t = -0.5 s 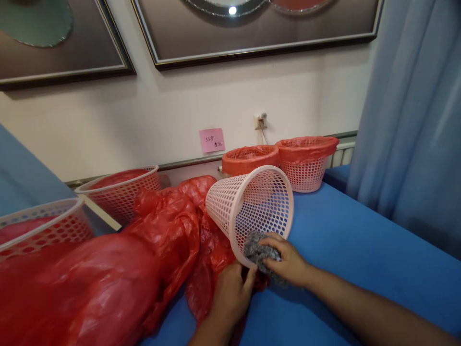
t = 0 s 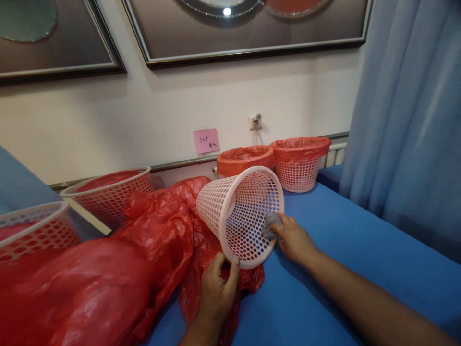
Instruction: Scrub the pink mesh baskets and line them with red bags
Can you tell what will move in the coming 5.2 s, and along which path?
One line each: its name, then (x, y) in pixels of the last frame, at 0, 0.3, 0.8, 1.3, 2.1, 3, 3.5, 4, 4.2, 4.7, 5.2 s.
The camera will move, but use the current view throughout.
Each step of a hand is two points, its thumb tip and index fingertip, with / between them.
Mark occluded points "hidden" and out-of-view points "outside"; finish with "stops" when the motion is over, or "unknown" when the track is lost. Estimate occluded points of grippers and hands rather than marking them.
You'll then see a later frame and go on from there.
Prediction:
gray scrubbing cloth: (271, 227) (260, 254) (263, 251) (280, 216) (273, 221) (264, 244) (281, 213) (271, 228) (280, 213) (271, 256) (275, 223)
left hand: (238, 259)/(239, 260) (230, 256)/(231, 263) (253, 266)/(252, 261) (233, 254)/(234, 262) (230, 255)/(231, 259) (252, 265)/(253, 269) (243, 259)/(244, 266) (240, 257)/(242, 267) (240, 258)/(242, 269) (257, 273)/(263, 275) (234, 257)/(235, 262)
right hand: (281, 240)/(267, 231) (274, 262)/(255, 253) (272, 259)/(256, 249) (288, 229)/(277, 218) (283, 232)/(272, 221) (273, 252)/(260, 243) (291, 225)/(279, 216) (282, 239)/(269, 227) (289, 226)/(278, 215) (271, 260)/(260, 251) (285, 232)/(274, 223)

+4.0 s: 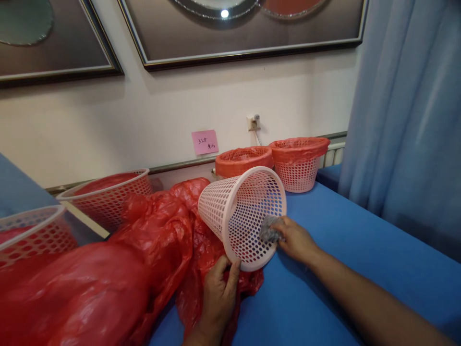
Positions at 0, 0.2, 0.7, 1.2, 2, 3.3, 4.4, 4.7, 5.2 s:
gray scrubbing cloth: (270, 230) (279, 214) (270, 258) (275, 224) (269, 243) (277, 216) (270, 263) (280, 218) (276, 263)
left hand: (239, 260)/(241, 269) (239, 261)/(241, 272) (256, 276)/(262, 277) (233, 260)/(234, 265) (249, 267)/(250, 270) (238, 264)/(240, 273) (244, 267)/(249, 274) (242, 267)/(247, 272) (262, 277)/(267, 269)
right hand: (281, 240)/(268, 229) (288, 227)/(277, 216) (271, 262)/(259, 253) (284, 233)/(273, 224) (280, 249)/(267, 242) (288, 228)/(276, 217) (273, 266)/(259, 259) (292, 228)/(280, 217) (274, 264)/(264, 255)

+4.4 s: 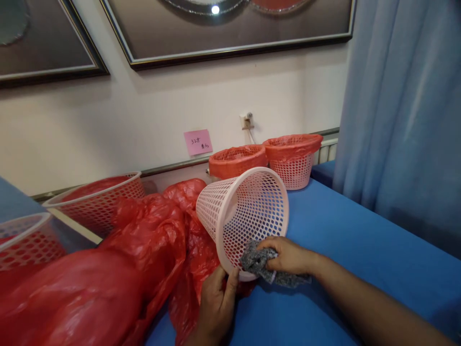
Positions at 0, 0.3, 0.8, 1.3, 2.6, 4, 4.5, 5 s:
pink mesh basket: (243, 219) (244, 220) (243, 219) (244, 218) (246, 225) (249, 226) (249, 229) (247, 217)
gray scrubbing cloth: (265, 263) (275, 217) (271, 263) (275, 215) (265, 266) (237, 235) (219, 218) (202, 260)
left hand: (238, 269)/(243, 275) (236, 270)/(242, 274) (257, 278)/(262, 269) (238, 270)/(241, 279) (237, 278)/(244, 278) (229, 274)/(220, 251) (230, 274)/(224, 251) (227, 275)/(226, 257)
right hand: (268, 266)/(254, 260) (287, 227)/(275, 216) (269, 264)/(259, 255) (286, 224)/(276, 211) (267, 269)/(254, 261) (251, 247)/(232, 243) (243, 220)/(220, 210) (222, 270)/(193, 255)

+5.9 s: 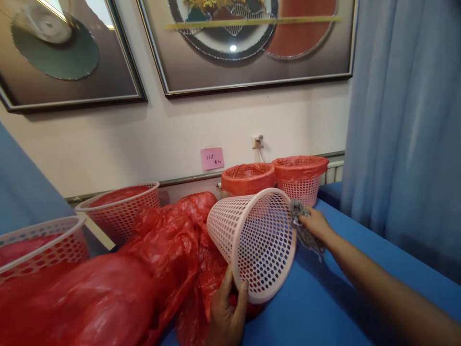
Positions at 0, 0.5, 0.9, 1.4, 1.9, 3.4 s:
pink mesh basket: (254, 241) (249, 234) (245, 231) (253, 229) (251, 231) (254, 237)
gray scrubbing cloth: (304, 225) (304, 244) (277, 315) (264, 320) (255, 321) (252, 207)
left hand: (244, 284)/(237, 259) (235, 277)/(223, 255) (234, 273)/(220, 253) (245, 276)/(237, 253) (233, 278)/(240, 256) (248, 288)/(236, 256)
right hand: (299, 217)/(295, 214) (298, 235)/(294, 233) (269, 291)/(265, 296) (258, 320)/(251, 308) (265, 319)/(249, 313) (262, 220)/(248, 207)

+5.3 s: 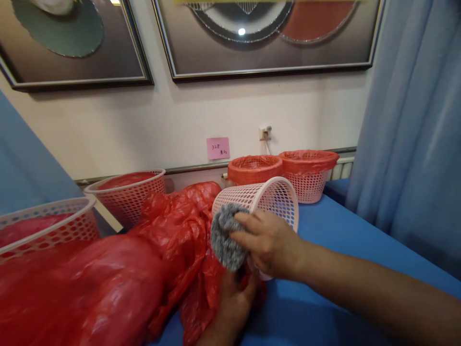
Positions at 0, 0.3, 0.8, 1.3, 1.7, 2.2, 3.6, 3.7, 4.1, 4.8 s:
pink mesh basket: (258, 216) (257, 227) (252, 224) (258, 222) stops
gray scrubbing cloth: (230, 235) (282, 179) (297, 245) (276, 281) (288, 244) (280, 255) (265, 258) (262, 259) (286, 234) (273, 281)
left hand: (256, 269)/(248, 250) (254, 268)/(242, 242) (259, 270)/(243, 242) (252, 265)/(239, 242) (253, 264)/(239, 241) (254, 265)/(240, 242) (260, 275)/(248, 246) (259, 274)/(247, 246) (261, 272)/(247, 244) (267, 282)/(246, 245)
right hand: (242, 246)/(232, 241) (285, 185)/(282, 170) (299, 244)/(294, 232) (279, 287)/(263, 270) (301, 248)/(288, 241) (295, 270)/(277, 256) (270, 267)/(254, 262) (278, 274)/(261, 269) (297, 247)/(284, 236) (282, 322)/(261, 302)

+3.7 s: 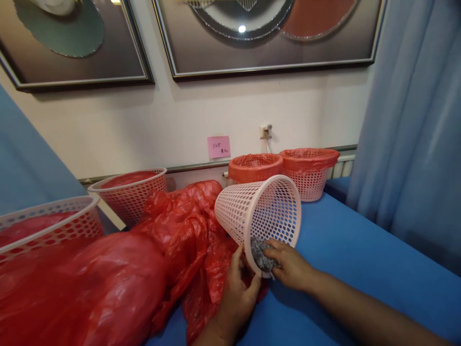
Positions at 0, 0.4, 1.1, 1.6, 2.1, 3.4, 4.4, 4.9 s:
pink mesh basket: (259, 220) (260, 221) (260, 219) (261, 221) (251, 214) (286, 227) (307, 213) (308, 214)
gray scrubbing cloth: (262, 255) (286, 231) (272, 275) (287, 259) (308, 236) (245, 306) (245, 306) (240, 291)
left hand: (259, 270)/(247, 243) (261, 268)/(248, 241) (267, 278)/(247, 241) (257, 265)/(244, 241) (242, 254)/(226, 238) (244, 275)/(239, 238) (258, 269)/(257, 258) (252, 304)/(254, 278)
right hand: (278, 270)/(262, 265) (297, 244)/(285, 233) (282, 316)/(261, 297) (296, 274)/(287, 277) (308, 248)/(304, 231) (306, 293)/(297, 277) (326, 202)/(326, 198) (269, 291)/(252, 284)

